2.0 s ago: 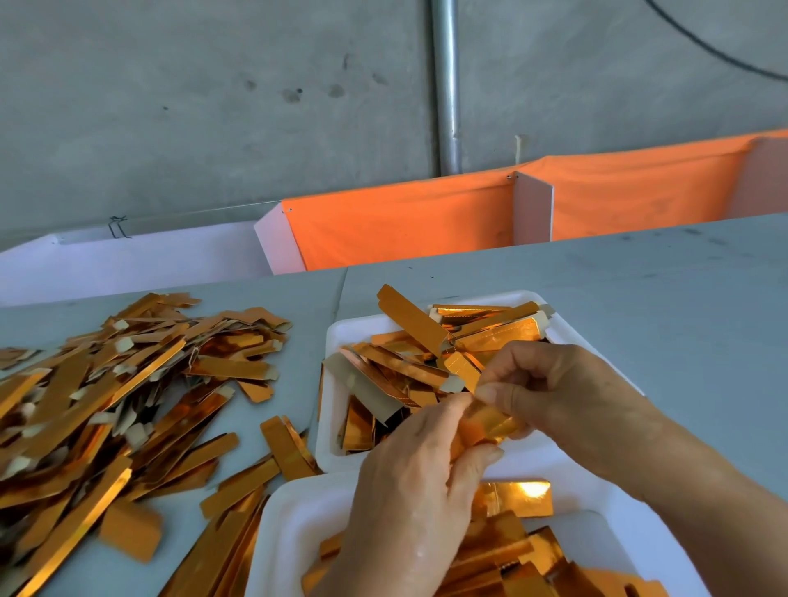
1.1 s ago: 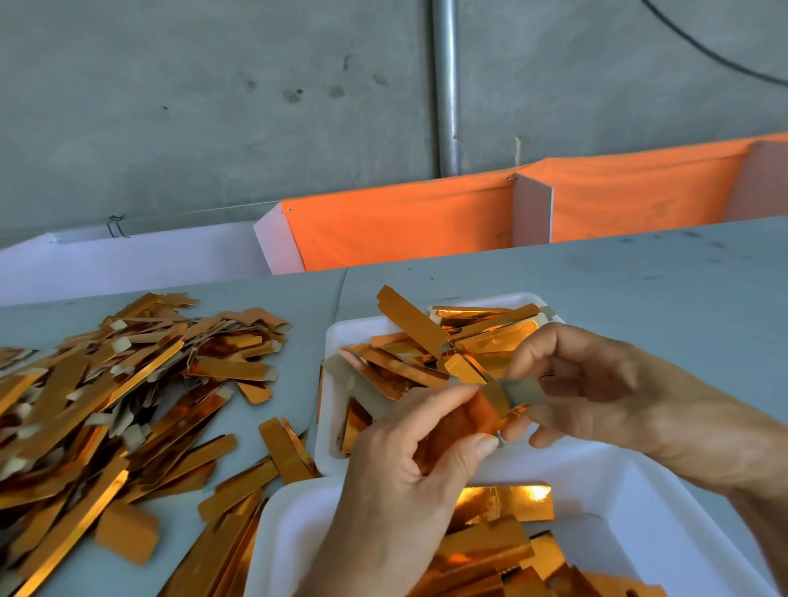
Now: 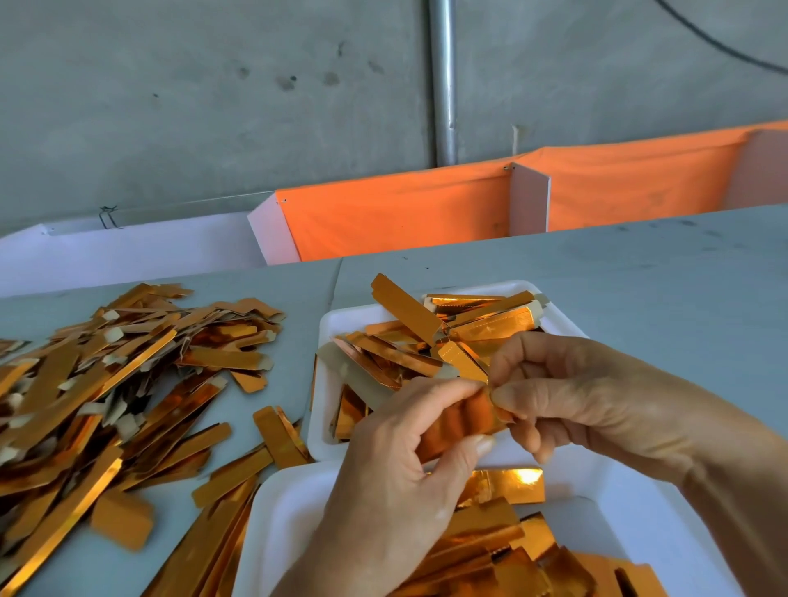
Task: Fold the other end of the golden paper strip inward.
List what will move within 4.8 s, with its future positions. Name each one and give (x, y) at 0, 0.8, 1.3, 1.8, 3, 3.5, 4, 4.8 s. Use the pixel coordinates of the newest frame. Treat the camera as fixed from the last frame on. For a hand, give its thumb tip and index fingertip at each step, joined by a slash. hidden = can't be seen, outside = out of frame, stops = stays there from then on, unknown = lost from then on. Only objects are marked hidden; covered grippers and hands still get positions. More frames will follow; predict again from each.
golden paper strip: (461, 422) (459, 418) (460, 419) (472, 411) (482, 412) (440, 379) (472, 429) (452, 410)
left hand: (498, 441)/(505, 386) (488, 433)/(497, 384) (486, 438)/(493, 379) (478, 429)/(485, 369) (482, 427)/(512, 371) (461, 389)/(431, 328) (451, 410)/(514, 389) (495, 428)/(493, 367)
right hand: (499, 415)/(492, 399) (495, 399)/(486, 390) (496, 411)/(486, 398) (483, 401)/(481, 392) (507, 394)/(468, 420) (442, 490)/(454, 446) (493, 355)/(483, 360) (511, 379)/(499, 371)

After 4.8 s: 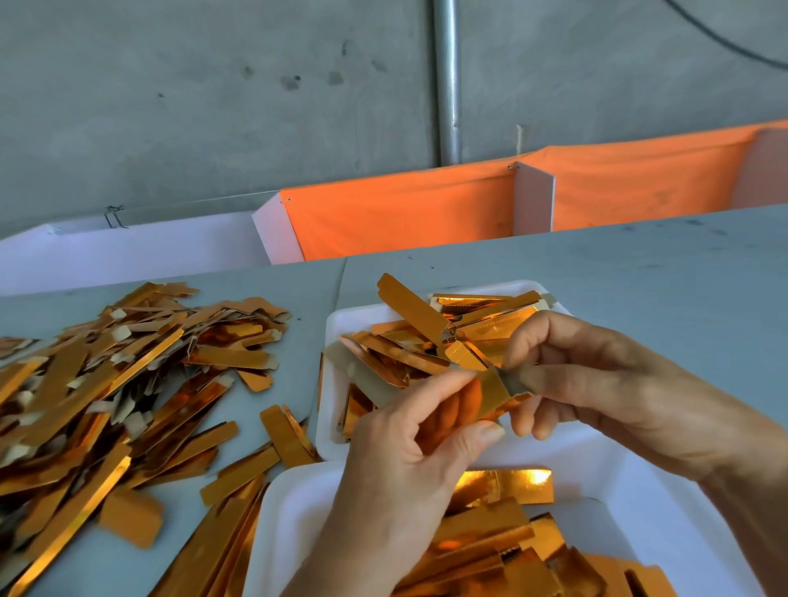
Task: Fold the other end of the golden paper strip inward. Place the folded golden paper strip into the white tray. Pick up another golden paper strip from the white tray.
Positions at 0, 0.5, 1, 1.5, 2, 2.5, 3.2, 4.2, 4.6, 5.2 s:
golden paper strip: (463, 410) (477, 418) (478, 421) (475, 422) (479, 426) (484, 424) (522, 485) (491, 517) stops
golden paper strip: hidden hidden hidden hidden hidden hidden hidden (473, 369) (503, 382) (475, 379)
left hand: (507, 429)/(505, 367) (508, 444)/(505, 374) (502, 444)/(500, 374) (516, 452)/(496, 393) (514, 451)/(509, 407) (514, 448)/(508, 403) (562, 515)/(544, 455) (425, 395)/(442, 366) (506, 419)/(480, 333) (481, 415)/(463, 376)
right hand: (522, 380)/(510, 371) (515, 409)/(512, 396) (511, 405)/(503, 392) (503, 400)/(506, 388) (507, 392)/(500, 388) (520, 394)/(500, 394) (526, 361)/(524, 370) (488, 352)/(488, 356) (573, 326)/(545, 329) (514, 357)/(508, 361)

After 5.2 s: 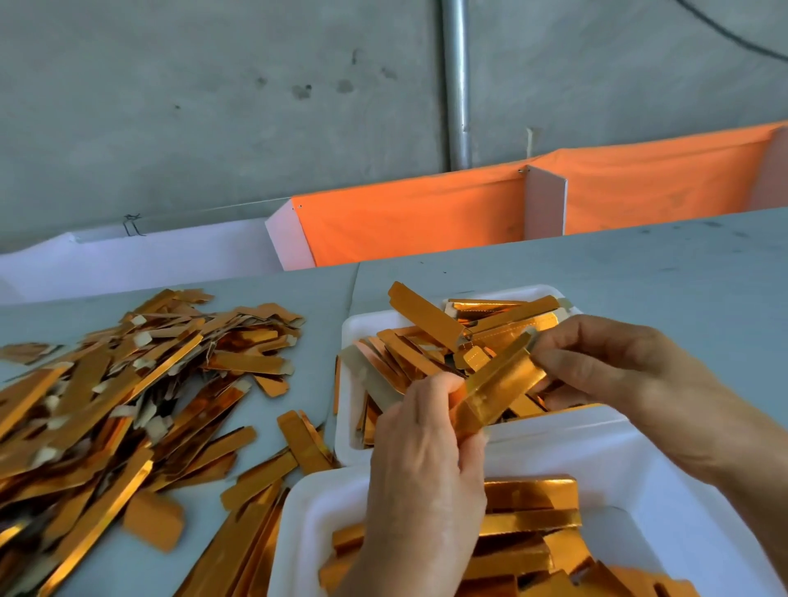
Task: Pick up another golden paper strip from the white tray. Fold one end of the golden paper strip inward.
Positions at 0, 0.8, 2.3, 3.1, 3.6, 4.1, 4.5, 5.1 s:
golden paper strip: (496, 385) (502, 389) (498, 425) (487, 407) (487, 418) (487, 422) (490, 422) (497, 424)
left hand: (502, 422)/(484, 382) (524, 426)/(492, 347) (546, 429)/(542, 400) (519, 422)/(521, 357) (526, 443)/(522, 379) (523, 448)/(522, 380) (525, 447)/(524, 387) (514, 446)/(523, 414)
right hand: (536, 364)/(529, 367) (526, 380)/(503, 378) (491, 384)/(500, 392) (543, 399)/(525, 374) (517, 403)/(527, 401) (524, 408)/(522, 391) (521, 404)/(525, 398) (520, 408)/(512, 398)

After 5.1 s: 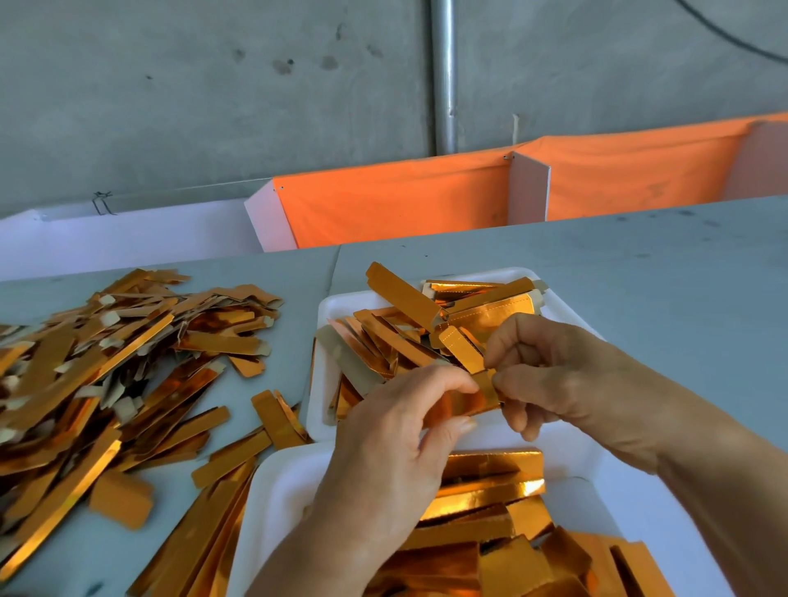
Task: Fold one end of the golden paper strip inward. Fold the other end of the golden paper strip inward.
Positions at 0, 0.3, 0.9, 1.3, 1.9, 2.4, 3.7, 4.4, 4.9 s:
golden paper strip: (464, 398) (456, 397) (457, 399) (465, 394) (437, 380) (465, 399) (459, 394) (461, 398) (460, 401)
left hand: (480, 419)/(489, 386) (487, 416)/(487, 380) (482, 414)/(486, 378) (489, 410)/(478, 352) (446, 379)/(424, 327) (499, 409)/(485, 355) (477, 418)/(478, 348) (475, 418)/(485, 342) (484, 425)/(479, 377)
right hand: (488, 383)/(480, 372) (497, 371)/(485, 368) (490, 368)/(473, 370) (491, 345)/(444, 395) (444, 422)/(446, 390) (483, 348)/(474, 357) (489, 381)/(489, 371) (490, 390)/(481, 377) (479, 393)/(479, 376)

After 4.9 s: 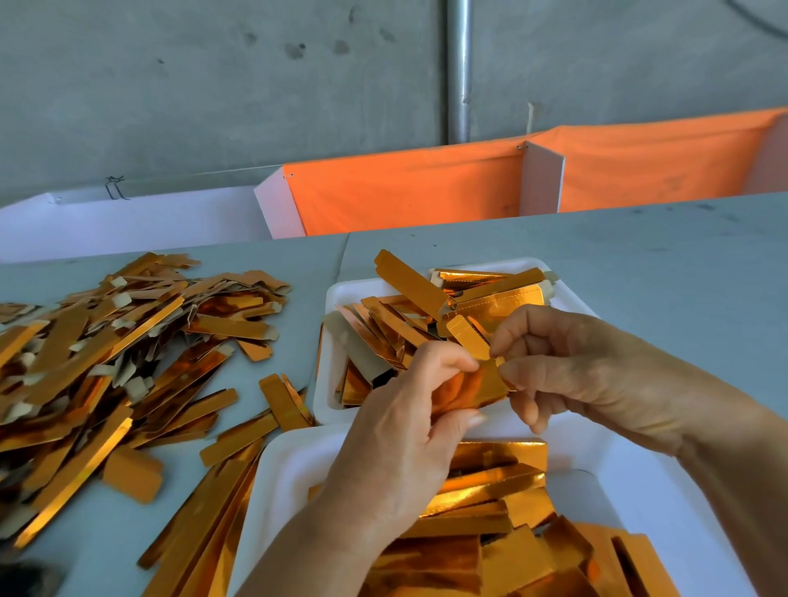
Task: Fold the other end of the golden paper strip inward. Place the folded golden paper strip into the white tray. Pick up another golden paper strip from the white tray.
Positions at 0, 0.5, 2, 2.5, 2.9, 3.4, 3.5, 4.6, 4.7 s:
golden paper strip: (468, 388) (468, 390) (481, 469) stops
golden paper strip: hidden hidden hidden hidden (454, 374) (491, 318) (496, 304) (471, 337) (473, 339)
left hand: (491, 412)/(487, 364) (486, 413)/(489, 381) (515, 412)/(494, 393) (456, 382)/(470, 374) (430, 374)/(449, 361) (455, 359)/(451, 299) (460, 360)/(431, 276) (473, 373)/(448, 329) (474, 374)/(449, 328)
right hand: (487, 380)/(487, 363) (493, 378)/(490, 362) (546, 306)/(540, 325) (459, 372)/(508, 409) (481, 353)/(471, 358) (530, 281)/(512, 283) (550, 265)/(537, 268) (507, 332)/(494, 316) (509, 330)/(502, 316)

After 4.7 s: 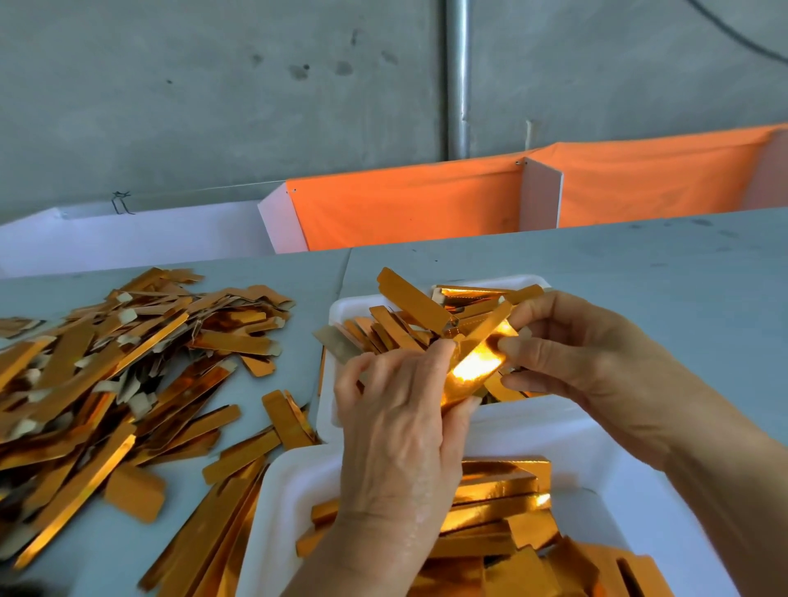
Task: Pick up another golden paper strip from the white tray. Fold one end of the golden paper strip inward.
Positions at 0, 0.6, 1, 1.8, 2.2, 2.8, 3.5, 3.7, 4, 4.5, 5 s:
golden paper strip: (475, 358) (472, 361) (466, 365) (476, 370) (471, 381) (478, 408) (479, 374) (477, 376) (465, 379) (463, 387) (461, 388)
left hand: (476, 393)/(452, 347) (440, 418)/(435, 343) (468, 396)/(437, 354) (480, 392)/(456, 358) (428, 390)/(446, 373) (458, 395)/(447, 405) (475, 392)/(470, 344) (482, 398)/(480, 344) (481, 397)/(487, 350) (482, 408)/(487, 358) (478, 407)/(484, 360)
right hand: (510, 351)/(503, 336) (491, 358)/(490, 366) (493, 367)/(485, 368) (495, 368)/(474, 370) (490, 378)/(479, 368) (495, 371)/(489, 372) (508, 338)/(488, 349) (517, 342)/(506, 348) (515, 381)/(503, 351) (499, 366)/(513, 369) (517, 358)/(493, 352)

